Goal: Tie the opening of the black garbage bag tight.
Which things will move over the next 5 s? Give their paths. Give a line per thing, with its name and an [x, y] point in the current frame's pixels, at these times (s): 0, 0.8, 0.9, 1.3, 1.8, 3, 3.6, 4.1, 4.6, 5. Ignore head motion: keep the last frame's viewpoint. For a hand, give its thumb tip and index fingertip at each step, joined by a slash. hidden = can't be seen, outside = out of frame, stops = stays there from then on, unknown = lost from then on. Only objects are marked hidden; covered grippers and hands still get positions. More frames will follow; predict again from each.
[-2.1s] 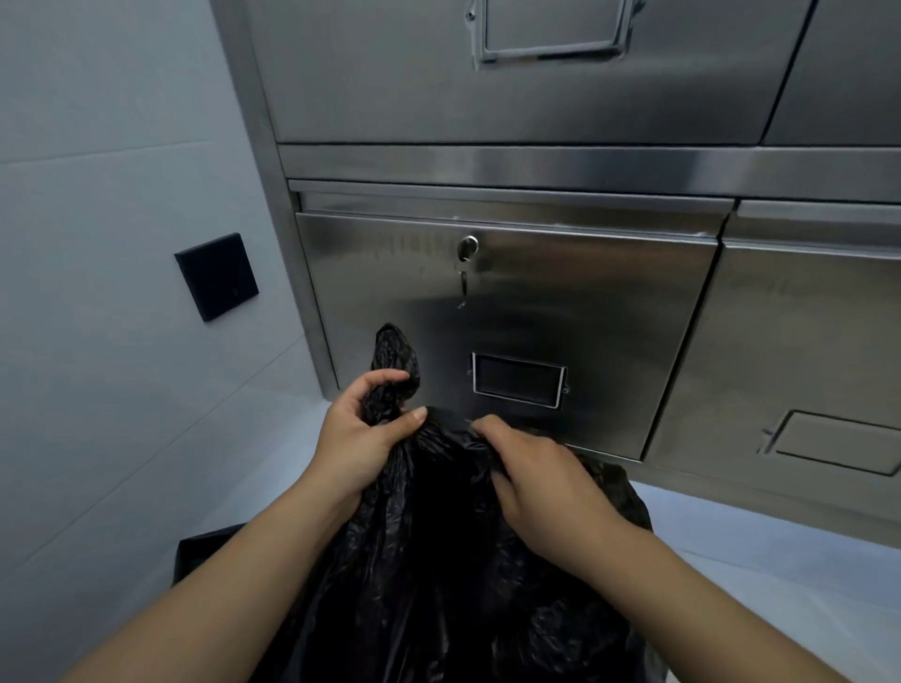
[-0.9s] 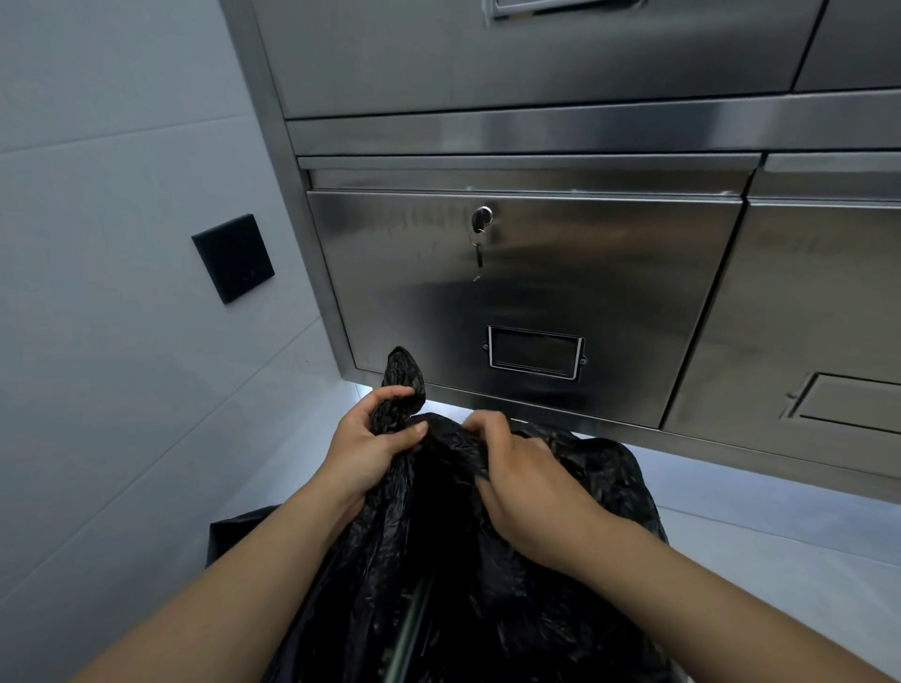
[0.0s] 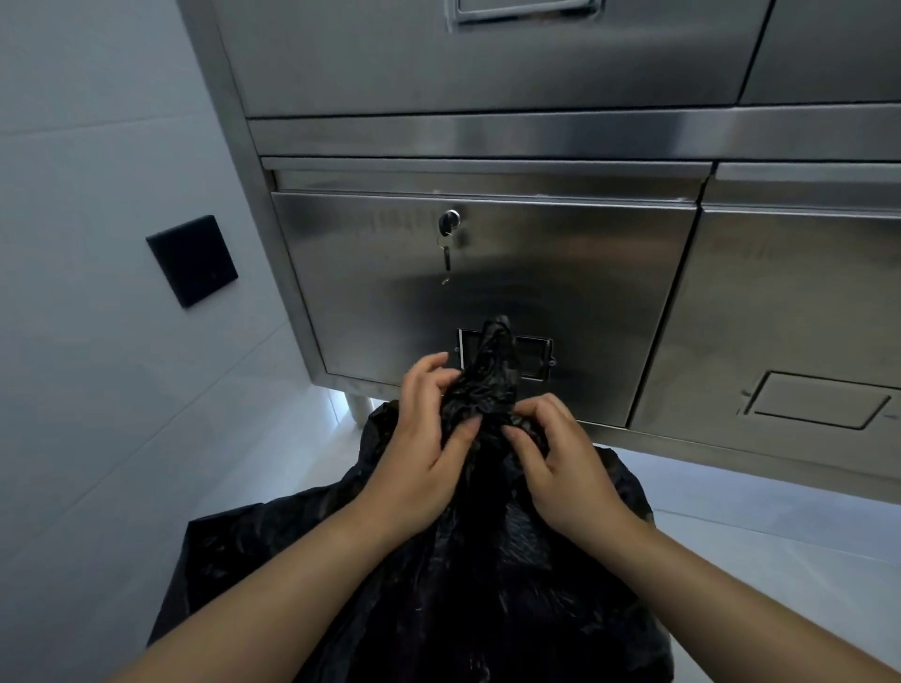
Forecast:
black garbage bag: [472, 563] [464, 577] [463, 573] [462, 566] [467, 569] [463, 580] [444, 600] [426, 576] [446, 575] [478, 590]
left hand: [474, 412]/[471, 374] [486, 467]/[489, 428] [472, 452]/[474, 426] [471, 434]/[483, 389] [472, 424]/[477, 434] [465, 429]/[478, 431] [466, 478]/[462, 451] [375, 435]/[370, 438] [416, 419]/[438, 415] [517, 479]/[510, 467]
right hand: [502, 423]/[498, 420] [496, 461]/[482, 445] [483, 457]/[473, 441] [478, 445]/[476, 398] [482, 455]/[482, 420] [463, 463]/[464, 422] [486, 448]/[503, 454] [562, 418]/[574, 425] [535, 418]/[532, 409] [525, 407]/[525, 396]

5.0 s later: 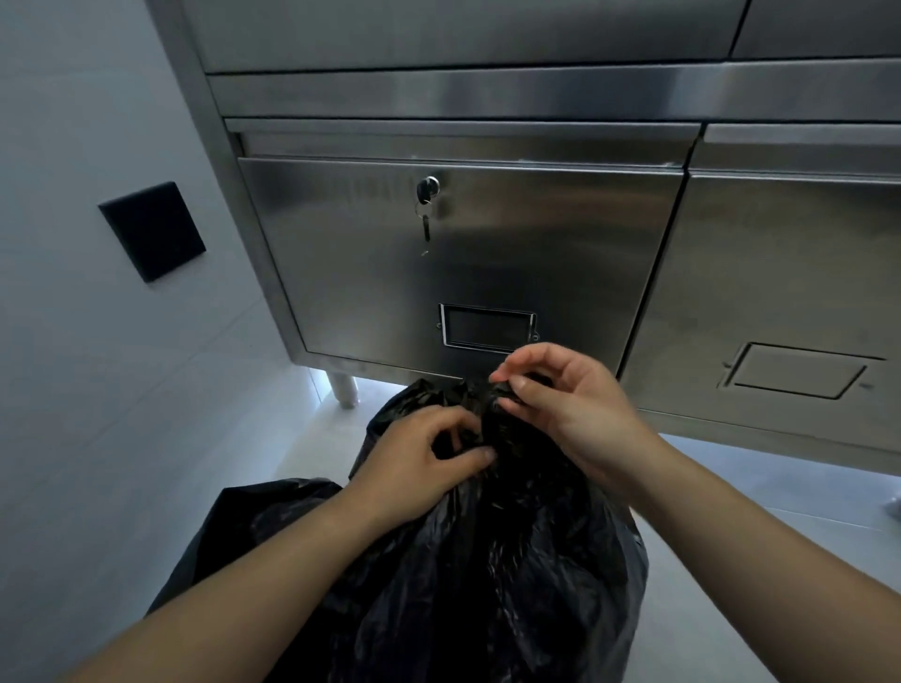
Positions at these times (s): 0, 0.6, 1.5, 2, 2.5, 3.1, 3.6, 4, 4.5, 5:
black garbage bag: [458, 563] [447, 556] [414, 558] [419, 582] [404, 587] [408, 580] [414, 595] [434, 612] [434, 608] [429, 616]
left hand: [497, 452]/[491, 441] [456, 438]/[473, 419] [357, 406]/[364, 412] [408, 444]/[414, 418] [371, 436]/[378, 434] [383, 403]/[398, 387] [415, 427]/[427, 409] [463, 474]/[464, 456] [444, 481]/[459, 465] [432, 493]/[443, 478]
right hand: [505, 379]/[505, 368] [482, 450]/[479, 407] [539, 423]/[551, 418] [487, 402]/[485, 392] [492, 428]/[492, 434] [492, 392]/[489, 384] [459, 453]/[460, 439] [446, 484]/[463, 454] [443, 501]/[433, 470] [436, 497]/[447, 491]

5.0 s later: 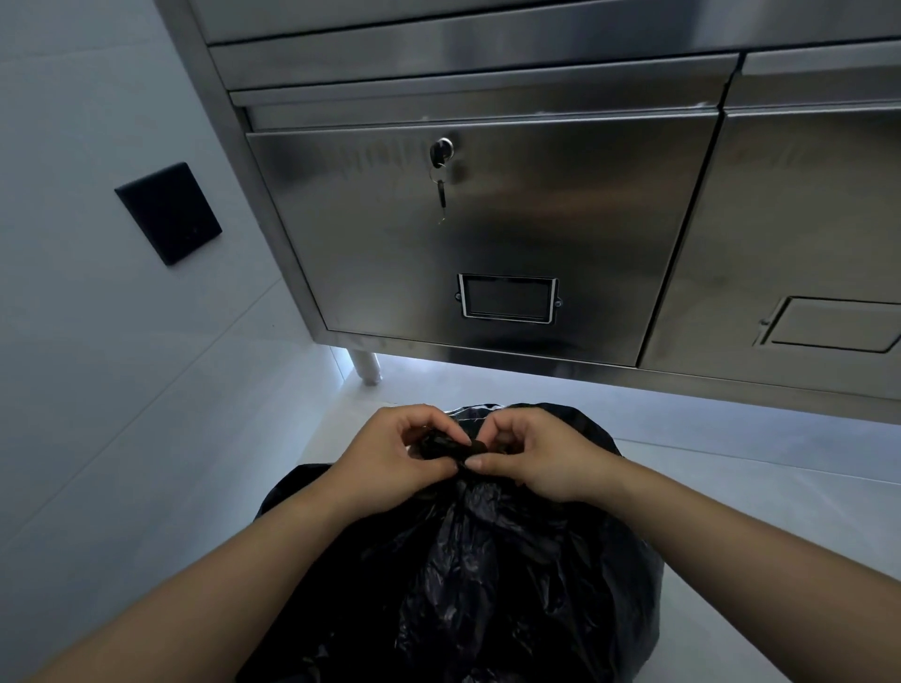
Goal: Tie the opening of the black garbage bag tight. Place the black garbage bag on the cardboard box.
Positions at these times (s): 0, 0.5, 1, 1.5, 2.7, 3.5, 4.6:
black garbage bag: [465, 577] [476, 573] [441, 562] [449, 551] hidden hidden hidden
left hand: [461, 460]/[473, 445] [464, 492]/[473, 443] [427, 440]/[447, 428] [426, 475]/[418, 459] unknown
right hand: [465, 464]/[477, 458] [483, 459]/[466, 429] [447, 481]/[434, 424] [442, 460]/[420, 432] unknown

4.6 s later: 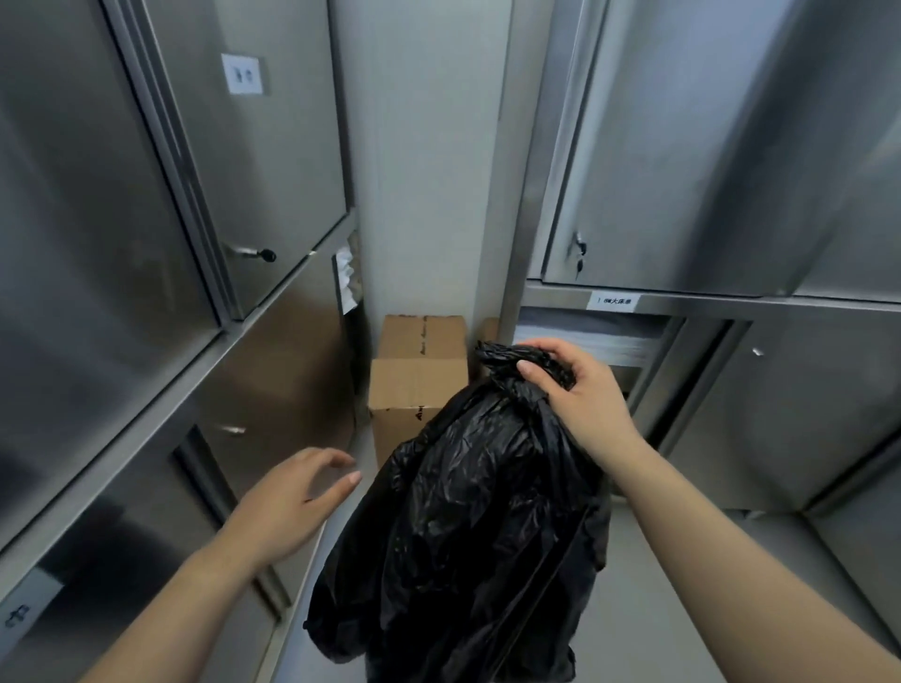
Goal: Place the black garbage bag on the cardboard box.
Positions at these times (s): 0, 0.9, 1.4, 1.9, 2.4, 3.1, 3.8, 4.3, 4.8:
black garbage bag: [472, 528] [447, 315] [441, 294] [458, 297] [464, 292] [427, 209] [412, 94] [426, 114] [415, 190]
left hand: [359, 475]/[362, 462] [375, 339]/[378, 338] [398, 299]/[401, 287] [403, 309]/[406, 314] [395, 275]/[396, 273] [357, 158]/[358, 153] [369, 5]/[371, 1] [394, 63]/[399, 55] [372, 172]/[373, 158]
right hand: [517, 362]/[517, 349] [474, 230]/[469, 216] [476, 205]/[474, 194] [506, 208]/[505, 197] [517, 211]/[516, 197] [465, 138]/[466, 123] [447, 8]/outside [451, 41]/[452, 31] [436, 125]/[436, 119]

